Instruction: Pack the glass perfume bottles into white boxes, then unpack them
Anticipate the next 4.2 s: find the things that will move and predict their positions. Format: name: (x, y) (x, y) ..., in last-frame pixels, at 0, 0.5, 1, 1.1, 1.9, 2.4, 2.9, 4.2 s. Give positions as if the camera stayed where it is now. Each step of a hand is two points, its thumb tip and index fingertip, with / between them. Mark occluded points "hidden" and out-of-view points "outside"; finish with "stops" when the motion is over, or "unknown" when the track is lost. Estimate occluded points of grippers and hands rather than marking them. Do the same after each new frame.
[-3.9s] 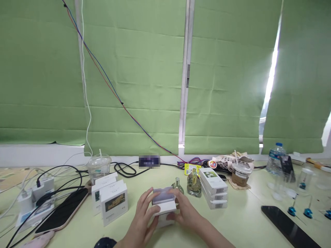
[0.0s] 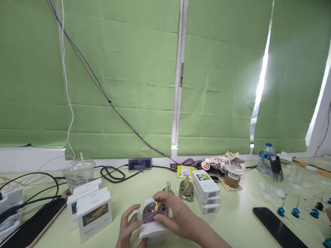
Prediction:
purple glass perfume bottle with gold top: (155, 211) (152, 216) (152, 217) (152, 218) (151, 219) (153, 215) hidden hidden
right hand: (158, 219)/(153, 201) (156, 226)/(151, 208) (156, 223)/(150, 209) (155, 223)/(150, 212) (156, 219)/(147, 219) (168, 209)/(158, 200) (170, 214)/(155, 211) (157, 202)/(155, 206)

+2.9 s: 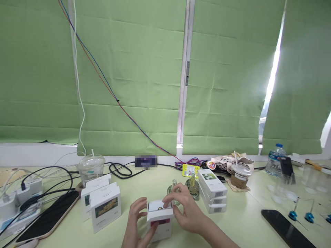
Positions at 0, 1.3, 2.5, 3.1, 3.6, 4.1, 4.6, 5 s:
white box with pink flower picture: (160, 221) (160, 221) (160, 221) (160, 221) (160, 222) (148, 205) (140, 193) (139, 189)
left hand: (153, 217)/(148, 203) (157, 215)/(154, 201) (157, 215)/(154, 202) (157, 217)/(155, 204) (159, 222)/(157, 205) (145, 203)/(144, 193) (135, 195)/(137, 184) (133, 190)/(135, 179)
right hand: (177, 210)/(162, 206) (165, 197)/(162, 202) (163, 199)/(165, 203) (163, 200)/(166, 203) (163, 200)/(166, 204) (184, 172)/(183, 178) (208, 173)/(210, 169) (209, 179)/(214, 170)

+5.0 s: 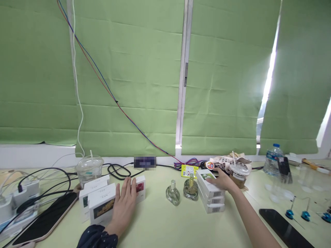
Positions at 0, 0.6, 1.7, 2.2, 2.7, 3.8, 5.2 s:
white box with light green flower picture: (210, 183) (212, 183) (164, 214) (162, 213) (161, 215) (160, 210) (161, 214)
clear glass perfume bottle with silver top: (173, 194) (173, 194) (173, 194) (173, 194) (173, 194) (173, 194) (173, 177)
left hand: (131, 191)/(133, 180) (130, 196)/(135, 179) (153, 213)/(151, 191) (154, 214)/(152, 196) (150, 215)/(152, 206) (155, 212)/(154, 194) (154, 216)/(153, 195)
right hand: (207, 179)/(213, 170) (210, 177)/(215, 174) (163, 231)/(168, 181) (162, 222)/(165, 188) (168, 194)/(167, 204) (162, 206)/(166, 192) (177, 181)/(187, 165)

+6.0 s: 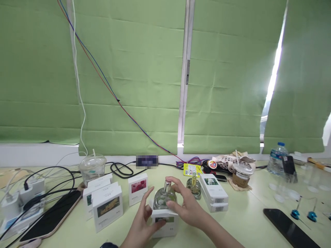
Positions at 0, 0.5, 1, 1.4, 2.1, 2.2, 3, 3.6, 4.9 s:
clear glass perfume bottle with silver top: (165, 198) (165, 203) (165, 203) (164, 205) (164, 208) (164, 209) hidden hidden hidden
left hand: (164, 216)/(153, 188) (166, 219)/(165, 211) (168, 219)/(168, 208) (167, 219)/(167, 210) (166, 221)/(167, 208) (166, 221)/(167, 208) (166, 219)/(161, 205) (159, 217)/(159, 207) (163, 214)/(163, 204)
right hand: (170, 204)/(166, 180) (171, 210)/(163, 193) (171, 210)/(162, 193) (172, 209)/(161, 201) (170, 210)/(162, 210) (171, 210)/(162, 210) (176, 210)/(165, 213) (175, 207)/(166, 211) (168, 197)/(168, 200)

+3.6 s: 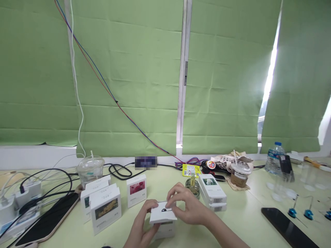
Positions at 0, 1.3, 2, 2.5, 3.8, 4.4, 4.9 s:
left hand: (158, 219)/(157, 208) (161, 215)/(162, 205) (162, 216)/(162, 206) (160, 216)/(156, 203) (160, 215)/(158, 202) (162, 218)/(161, 203) (161, 220)/(172, 209)
right hand: (174, 208)/(165, 212) (167, 198)/(166, 201) (168, 197)/(169, 201) (168, 196)/(169, 201) (167, 198)/(171, 201) (167, 199)/(173, 200) (167, 195)/(173, 200)

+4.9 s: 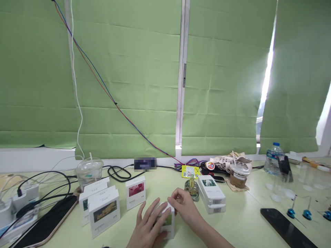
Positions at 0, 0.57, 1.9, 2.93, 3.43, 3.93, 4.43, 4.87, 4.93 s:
white box with light green flower picture: (164, 221) (159, 211) (141, 197) (137, 197) stops
white box with dark green flower picture: (212, 189) (212, 189) (213, 189) (189, 180) (163, 219) (163, 217) stops
left hand: (160, 222)/(171, 211) (151, 214)/(164, 202) (136, 200)/(145, 185) (151, 214)/(159, 200) (151, 218)/(150, 197) (150, 219)/(158, 215) (148, 217)/(162, 212) stops
right hand: (166, 197)/(172, 202) (180, 178)/(182, 184) (211, 182)/(212, 179) (194, 176)/(195, 161) (166, 226)/(170, 202) (171, 224)/(175, 202) (182, 185)/(181, 184) (199, 196)/(193, 173) (198, 197)/(192, 173)

